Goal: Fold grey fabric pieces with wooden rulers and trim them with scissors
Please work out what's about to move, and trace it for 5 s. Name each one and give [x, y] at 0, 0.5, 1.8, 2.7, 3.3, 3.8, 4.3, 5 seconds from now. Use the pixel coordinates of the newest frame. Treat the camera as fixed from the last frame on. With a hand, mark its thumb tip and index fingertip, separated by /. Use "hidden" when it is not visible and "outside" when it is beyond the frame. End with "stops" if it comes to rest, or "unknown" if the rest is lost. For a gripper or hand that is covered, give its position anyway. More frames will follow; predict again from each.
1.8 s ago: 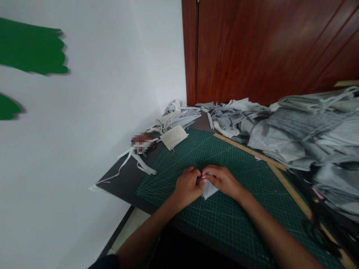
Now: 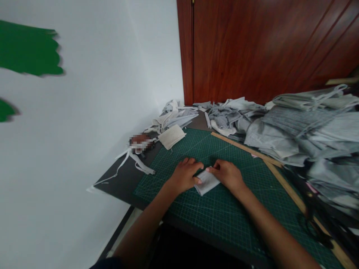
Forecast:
folded grey fabric square: [206, 182] [206, 182] [203, 182] [214, 170] [217, 166] [218, 169] [214, 167] [217, 165]
left hand: [200, 181]/[202, 171] [198, 183]/[207, 174] [196, 182]/[205, 172] [217, 160]/[216, 151] [217, 155]/[219, 160] [219, 158]/[219, 159] [214, 154]/[212, 161] [223, 167]/[222, 168]
right hand: [208, 168]/[214, 172] [209, 164]/[214, 169] [207, 168]/[211, 173] [219, 158]/[219, 161] [225, 154]/[220, 160] [222, 158]/[219, 162] [218, 159]/[217, 165] [222, 158]/[222, 164]

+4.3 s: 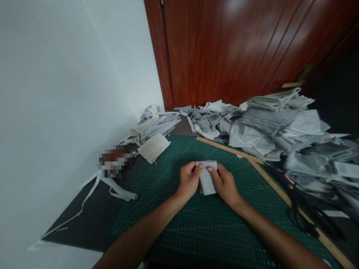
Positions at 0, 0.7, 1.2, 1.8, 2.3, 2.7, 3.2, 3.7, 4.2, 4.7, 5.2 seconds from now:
folded grey fabric square: [207, 178] [209, 175] [207, 166] [204, 161] hidden hidden hidden hidden hidden hidden hidden
grey fabric piece with curled edges: [191, 124] [191, 124] [191, 124] [191, 124] [191, 124] [191, 124] [191, 124] [191, 124] [190, 126] [193, 160] [201, 166]
left hand: [205, 164]/[203, 171] [217, 177]/[214, 176] [213, 170]/[210, 170] [207, 165]/[208, 170] [213, 174]/[213, 178] [213, 172]/[211, 175] [193, 157]/[196, 162] [222, 183]/[218, 178] [224, 189]/[215, 182] [213, 176]/[212, 171] [205, 165]/[198, 160]
right hand: [210, 169]/[209, 174] [213, 166]/[214, 172] [209, 167]/[210, 174] [207, 171]/[203, 169] unknown

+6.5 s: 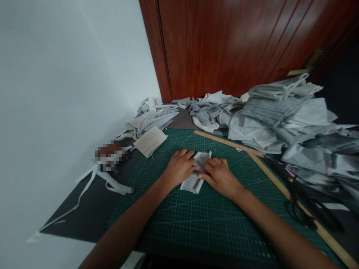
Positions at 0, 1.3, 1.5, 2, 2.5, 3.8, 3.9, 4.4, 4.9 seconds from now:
grey fabric piece with curled edges: [196, 172] [194, 171] [195, 169] [200, 169] [202, 170] [194, 172] [195, 172] [194, 173] [196, 180]
wooden ruler: [228, 143] [228, 143] [228, 143] [228, 143] [227, 144] [209, 172] [208, 173] [206, 181] [208, 190]
left hand: [198, 169]/[193, 167] [183, 182]/[187, 156] [185, 177]/[188, 156] [190, 168]/[196, 169] [195, 179]/[199, 163] [190, 194]/[196, 161] [194, 189]/[198, 161] [189, 160]/[192, 154] [202, 171]/[203, 170]
right hand: [198, 176]/[202, 174] [214, 187]/[216, 175] [207, 184]/[213, 175] [197, 181]/[201, 181] [242, 150]/[240, 147] [215, 172]/[203, 168] [213, 175]/[201, 170] [215, 181]/[203, 180] [214, 188]/[206, 192]

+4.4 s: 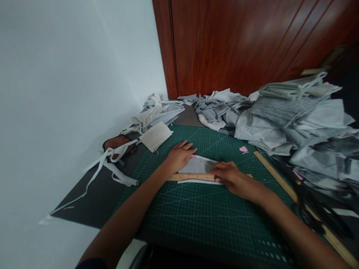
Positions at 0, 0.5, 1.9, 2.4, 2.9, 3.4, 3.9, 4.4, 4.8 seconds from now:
grey fabric piece with curled edges: [198, 170] [201, 177] [193, 168] [193, 170] stops
wooden ruler: [209, 178] [212, 187] [219, 173] [208, 179] [211, 178] [214, 179] [214, 179] [211, 182] [214, 181]
wooden ruler: [292, 194] [292, 194] [292, 194] [292, 194] [292, 194] [288, 193] [273, 190] [272, 192] [255, 171]
left hand: [193, 156]/[197, 151] [206, 168]/[207, 167] [174, 178]/[181, 167] [188, 167]/[183, 168] [202, 177]/[205, 179] [203, 178]/[205, 178] [204, 181]/[205, 180] [200, 182]/[202, 182] [203, 181]/[206, 182]
right hand: [219, 178]/[207, 176] [218, 185]/[209, 188] [231, 173]/[229, 174] [218, 179]/[208, 180] [223, 165]/[220, 166] [247, 157]/[245, 156] [233, 161]/[232, 163] [242, 165]/[240, 167] [235, 158]/[235, 155]

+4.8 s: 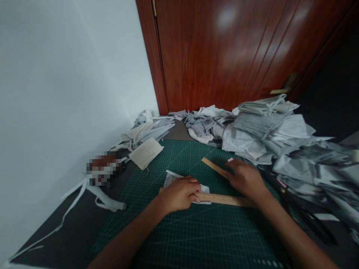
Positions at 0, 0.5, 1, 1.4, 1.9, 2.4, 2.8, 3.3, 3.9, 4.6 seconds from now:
grey fabric piece with curled edges: [186, 188] [183, 186] [193, 185] [194, 184] [193, 184] [194, 184] [193, 184] [194, 185] [194, 196] [192, 203]
wooden ruler: [206, 198] [203, 195] [210, 192] [211, 193] [213, 194] [214, 194] [214, 192] [216, 195] [213, 210] [211, 216]
wooden ruler: [244, 184] [230, 177] [229, 175] [216, 183] [216, 185] [213, 184] [207, 178] [211, 177] [213, 187] [210, 191]
left hand: [196, 198]/[199, 200] [192, 196]/[192, 195] [204, 196]/[210, 193] [208, 197]/[210, 184] [206, 201]/[205, 197] [209, 199]/[201, 180] [208, 201]/[210, 183] [214, 216]/[217, 197] [209, 229]/[215, 209] [198, 218]/[206, 221]
right hand: [226, 171]/[225, 167] [220, 173]/[221, 168] [228, 173]/[225, 172] [215, 186]/[205, 178] [216, 187]/[206, 181] [216, 187]/[210, 185] [211, 178]/[205, 177] [212, 174]/[211, 176] [213, 183]/[212, 184] [212, 187]/[199, 185]

